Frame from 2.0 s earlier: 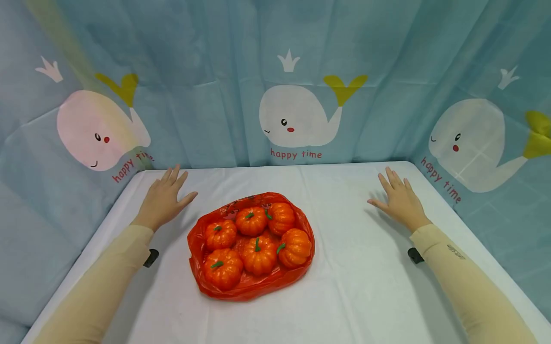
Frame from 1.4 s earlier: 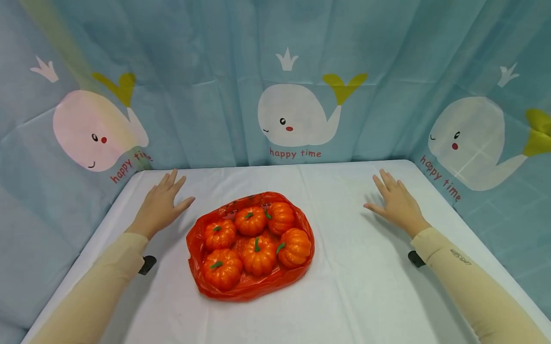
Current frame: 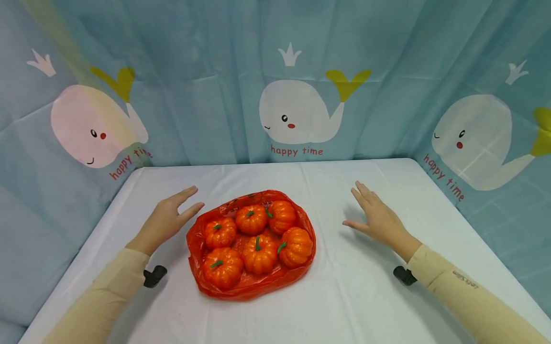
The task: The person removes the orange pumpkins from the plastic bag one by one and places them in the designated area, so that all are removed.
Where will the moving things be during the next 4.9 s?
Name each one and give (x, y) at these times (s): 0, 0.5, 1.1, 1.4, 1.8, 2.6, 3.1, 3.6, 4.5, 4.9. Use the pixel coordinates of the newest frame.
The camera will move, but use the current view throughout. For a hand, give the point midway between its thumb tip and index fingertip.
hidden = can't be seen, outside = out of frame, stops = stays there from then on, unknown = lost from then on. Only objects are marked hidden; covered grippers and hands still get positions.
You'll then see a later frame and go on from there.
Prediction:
small orange pumpkin: (295, 247) (295, 247) (295, 247) (295, 247) (295, 247) (295, 247) (295, 246) (297, 245) (308, 234) (319, 225)
left hand: (193, 198) (198, 202) (205, 208) stops
right hand: (345, 208) (334, 217) (320, 226) (314, 230) (303, 237) (291, 246) (289, 247) (290, 246) (306, 235) (318, 226)

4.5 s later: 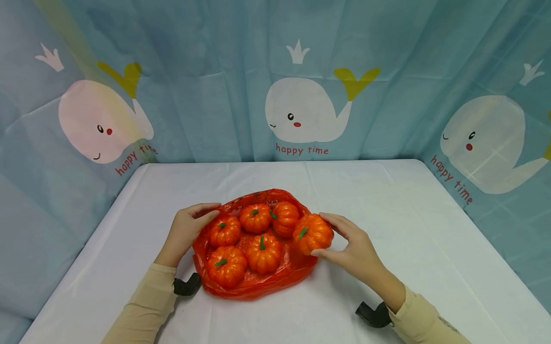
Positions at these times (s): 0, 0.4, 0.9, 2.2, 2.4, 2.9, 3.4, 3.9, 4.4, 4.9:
small orange pumpkin: (313, 234) (324, 225) (335, 216) (343, 201) (342, 202) (339, 203) stops
right hand: (311, 236) (324, 227) (336, 217) (347, 198) (346, 198) (343, 199) (340, 201) (340, 202) (342, 204) (343, 207)

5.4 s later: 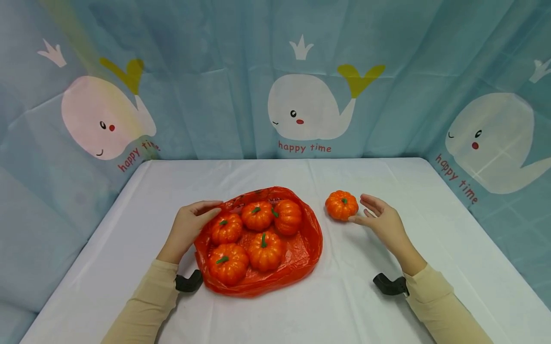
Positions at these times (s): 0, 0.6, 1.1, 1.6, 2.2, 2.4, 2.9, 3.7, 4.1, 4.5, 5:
right hand: (352, 206) (336, 221) (311, 232) (291, 241) (277, 250) (273, 251) (269, 251) (265, 251) (266, 250) (267, 251) (271, 249)

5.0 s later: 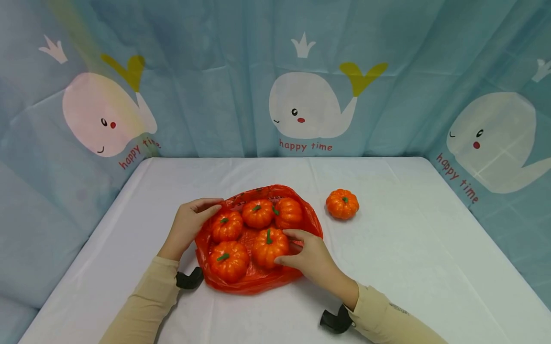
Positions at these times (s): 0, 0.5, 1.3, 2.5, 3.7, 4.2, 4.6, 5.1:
orange pumpkin with long stem: (270, 248) (284, 239) (324, 212) (374, 202) (387, 199) (381, 203) stops
right hand: (272, 247) (287, 238) (330, 213) (384, 202) (394, 200) (387, 203) (388, 204) (384, 193)

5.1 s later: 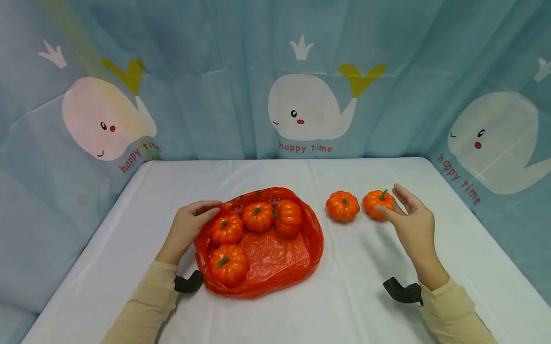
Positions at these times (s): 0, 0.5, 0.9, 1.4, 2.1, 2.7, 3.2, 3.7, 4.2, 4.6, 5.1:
orange pumpkin with curved stem: (288, 218) (288, 218) (288, 218) (288, 218) (289, 218) (290, 220) (295, 219) (305, 217) (320, 213) (342, 209) (377, 204)
right hand: (385, 195) (326, 210) (295, 214) (283, 215) (280, 216) (284, 218) (292, 218) (308, 215) (325, 211) (350, 207) (386, 204)

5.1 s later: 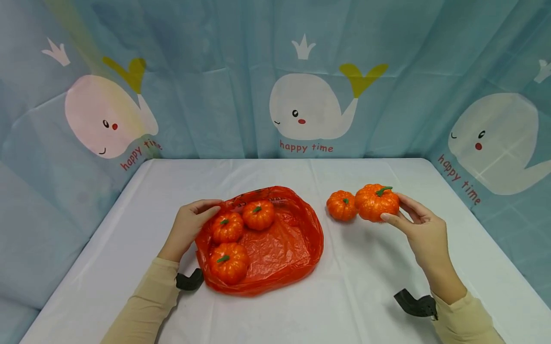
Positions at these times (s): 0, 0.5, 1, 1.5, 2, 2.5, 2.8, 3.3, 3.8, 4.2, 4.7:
orange pumpkin with curved stem: (377, 204) (400, 198) (419, 197) (428, 198) (422, 200) (420, 203) stops
right hand: (386, 204) (415, 198) (433, 198) (439, 199) (431, 201) unknown

